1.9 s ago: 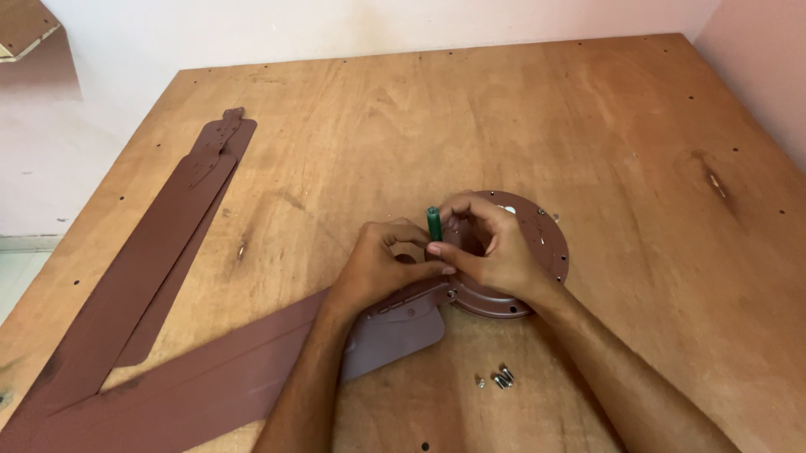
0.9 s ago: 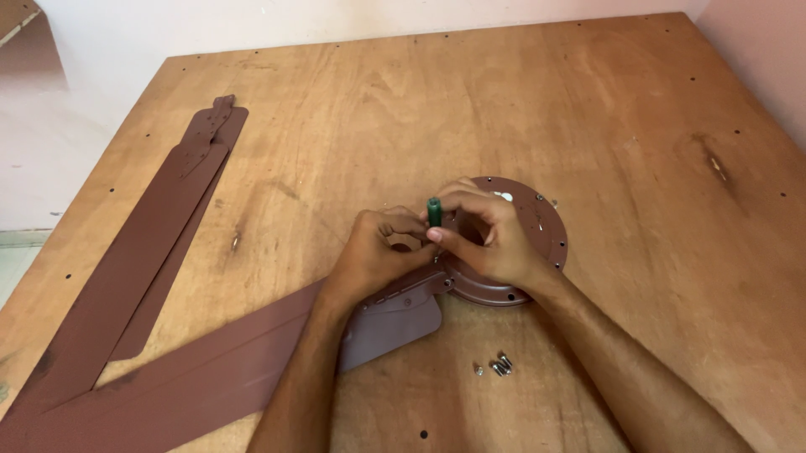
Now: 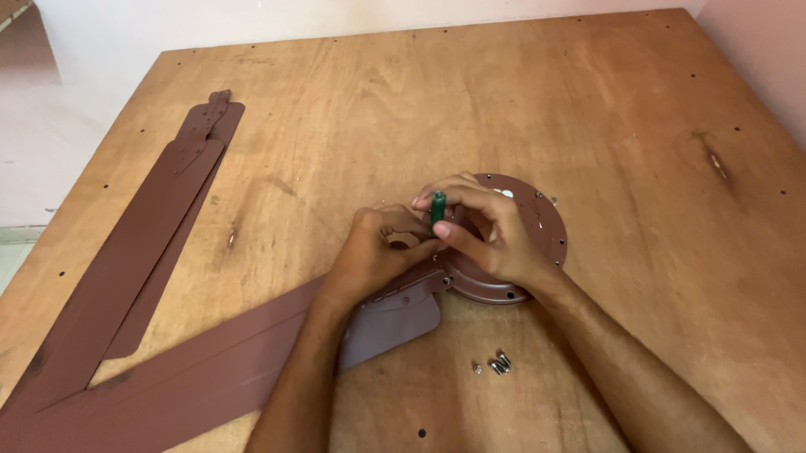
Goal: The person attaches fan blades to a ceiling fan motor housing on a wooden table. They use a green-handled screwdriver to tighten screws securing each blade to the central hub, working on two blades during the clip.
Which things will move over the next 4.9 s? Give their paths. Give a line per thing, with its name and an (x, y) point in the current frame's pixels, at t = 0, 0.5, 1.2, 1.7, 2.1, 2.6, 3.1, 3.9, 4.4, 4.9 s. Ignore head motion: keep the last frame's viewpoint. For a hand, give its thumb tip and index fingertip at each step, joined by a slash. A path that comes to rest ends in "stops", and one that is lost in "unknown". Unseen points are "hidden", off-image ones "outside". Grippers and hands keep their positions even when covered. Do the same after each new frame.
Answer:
right hand: (436, 230)/(427, 211) (436, 226)/(425, 208) (444, 221)/(424, 205) (441, 224)/(433, 198) (432, 236)/(445, 224) (429, 237)/(437, 220) (427, 241)/(441, 229) (434, 237)/(423, 221) stops

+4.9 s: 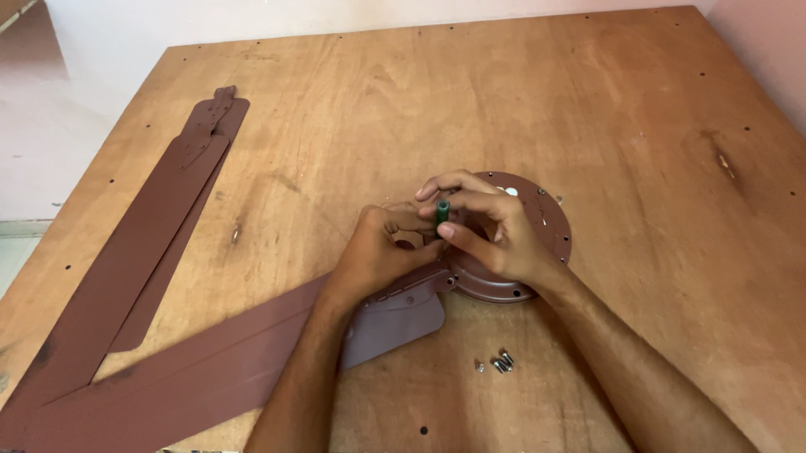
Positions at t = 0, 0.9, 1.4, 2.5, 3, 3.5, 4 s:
left hand: (443, 247)/(447, 227) (444, 244)/(444, 230) (448, 247)/(450, 227) (449, 252)/(451, 240) (452, 251)/(452, 248) (446, 255)/(444, 238) (447, 254)/(445, 238)
right hand: (440, 232)/(431, 221) (443, 236)/(438, 217) (438, 237)/(433, 221) (430, 239)/(449, 228) (433, 244)/(423, 234) (427, 245)/(463, 224) (433, 240)/(452, 227)

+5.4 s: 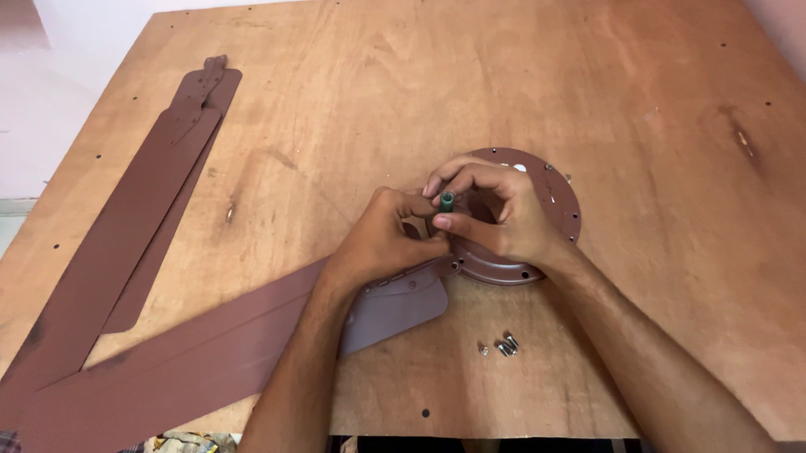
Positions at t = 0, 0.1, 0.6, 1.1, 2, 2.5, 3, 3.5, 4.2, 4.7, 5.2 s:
brown fan blade: (232, 344) (233, 344) (236, 346) (234, 348) (227, 356) stops
left hand: (449, 240)/(443, 234) (449, 241)/(443, 236) (449, 237)/(443, 235) (455, 235)/(461, 221) (441, 234)/(443, 231) (448, 230)/(446, 232) (446, 233)/(451, 236) (447, 232)/(450, 226) (453, 230)/(453, 217) (452, 228)/(454, 213) (448, 231)/(450, 222)
right hand: (437, 224)/(445, 211) (437, 224)/(445, 210) (433, 227)/(438, 201) (445, 217)/(433, 208) (427, 230)/(425, 204) (440, 213)/(428, 203) (432, 221)/(450, 209) (433, 218)/(433, 204) (440, 210)/(425, 201) (440, 209)/(426, 200) (436, 221)/(434, 208)

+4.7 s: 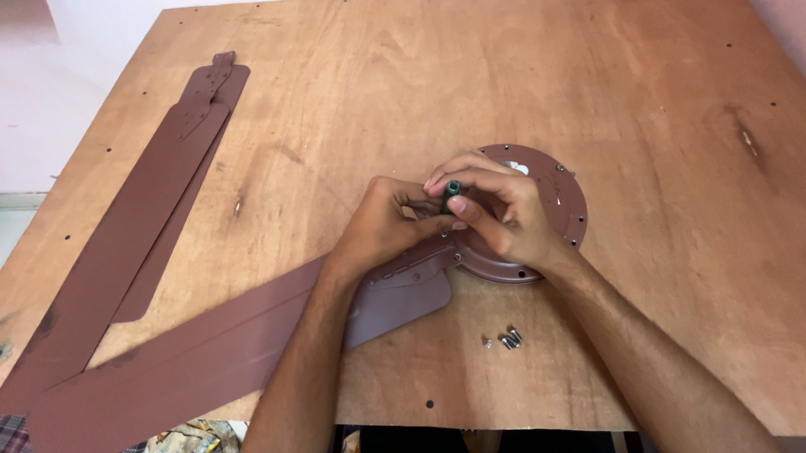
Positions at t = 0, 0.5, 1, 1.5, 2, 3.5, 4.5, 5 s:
green-handled screwdriver: (451, 195) (453, 199) (455, 204) (454, 203) (458, 201) (534, 235) (529, 334) (533, 335)
left hand: (459, 222)/(461, 208) (455, 225)/(457, 216) (449, 234)/(454, 226) (451, 234)/(450, 229) (455, 226)/(455, 214) (423, 264)/(399, 209) (393, 328)/(373, 289) (395, 327)/(374, 288)
right hand: (449, 202)/(434, 193) (444, 214)/(442, 201) (439, 219)/(444, 206) (439, 221)/(446, 207) (438, 219)/(462, 205) (504, 236)/(492, 219) (514, 369)/(497, 316) (525, 348)/(514, 331)

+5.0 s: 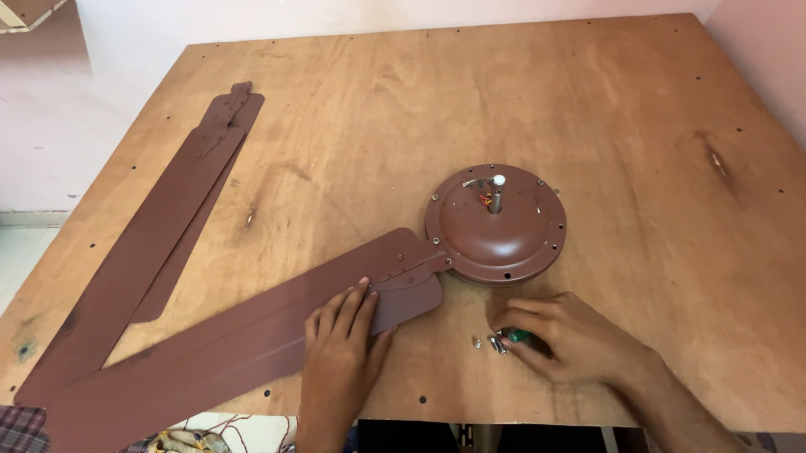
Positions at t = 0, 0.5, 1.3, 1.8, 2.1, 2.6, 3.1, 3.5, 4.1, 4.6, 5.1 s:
green-handled screwdriver: (520, 336) (581, 293) (564, 315) (558, 321) (555, 325) (555, 327) (558, 325) (557, 325) (558, 323) (560, 315) (543, 293)
small silver screw: (500, 335) (556, 262) (540, 283) (535, 290) (531, 295) (531, 294) (533, 292) (533, 292) (534, 290) (536, 281) (505, 267)
left hand: (389, 330)/(370, 293) (389, 329)/(351, 280) (393, 327)/(358, 285) (393, 325)/(358, 285) (392, 324)/(357, 286) (394, 324)/(355, 282) stops
right hand: (512, 349)/(502, 333) (567, 269)/(568, 253) (540, 284)/(552, 281) (537, 291)/(547, 284) (531, 296)/(544, 292) (532, 295)/(540, 290) (532, 293)/(547, 292) (532, 291)/(544, 286) (531, 291)/(545, 287) (534, 284)/(548, 278) (506, 275)/(509, 264)

